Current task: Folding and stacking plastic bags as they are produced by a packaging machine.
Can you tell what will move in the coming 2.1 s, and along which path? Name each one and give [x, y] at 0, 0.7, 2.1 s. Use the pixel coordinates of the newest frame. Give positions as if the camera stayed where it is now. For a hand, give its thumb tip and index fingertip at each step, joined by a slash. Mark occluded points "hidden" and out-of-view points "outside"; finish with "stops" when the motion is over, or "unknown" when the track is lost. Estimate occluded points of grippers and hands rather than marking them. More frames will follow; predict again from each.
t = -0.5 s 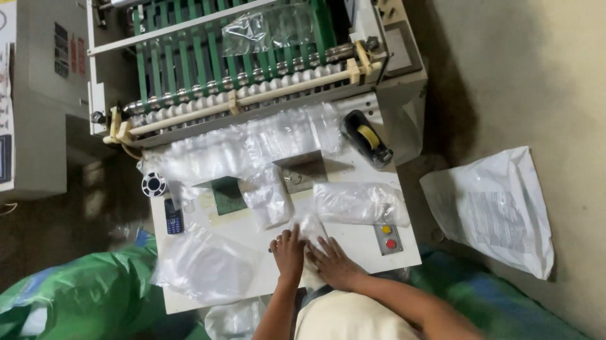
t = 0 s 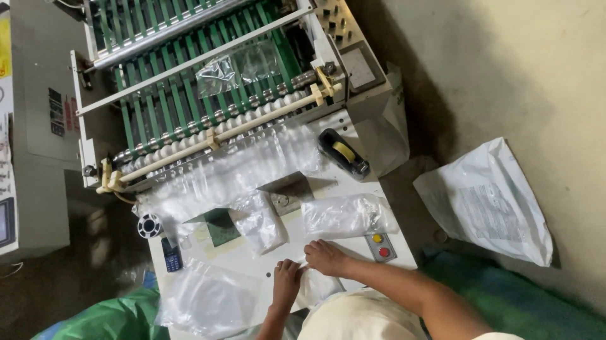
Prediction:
folded bundle of clear plastic bags: [315, 281] [320, 280] [312, 253]
left hand: [304, 266]/[301, 269] [312, 265]/[304, 268] [302, 245]/[295, 242]
right hand: [307, 266]/[313, 261] [315, 265]/[314, 252] [312, 232]/[316, 231]

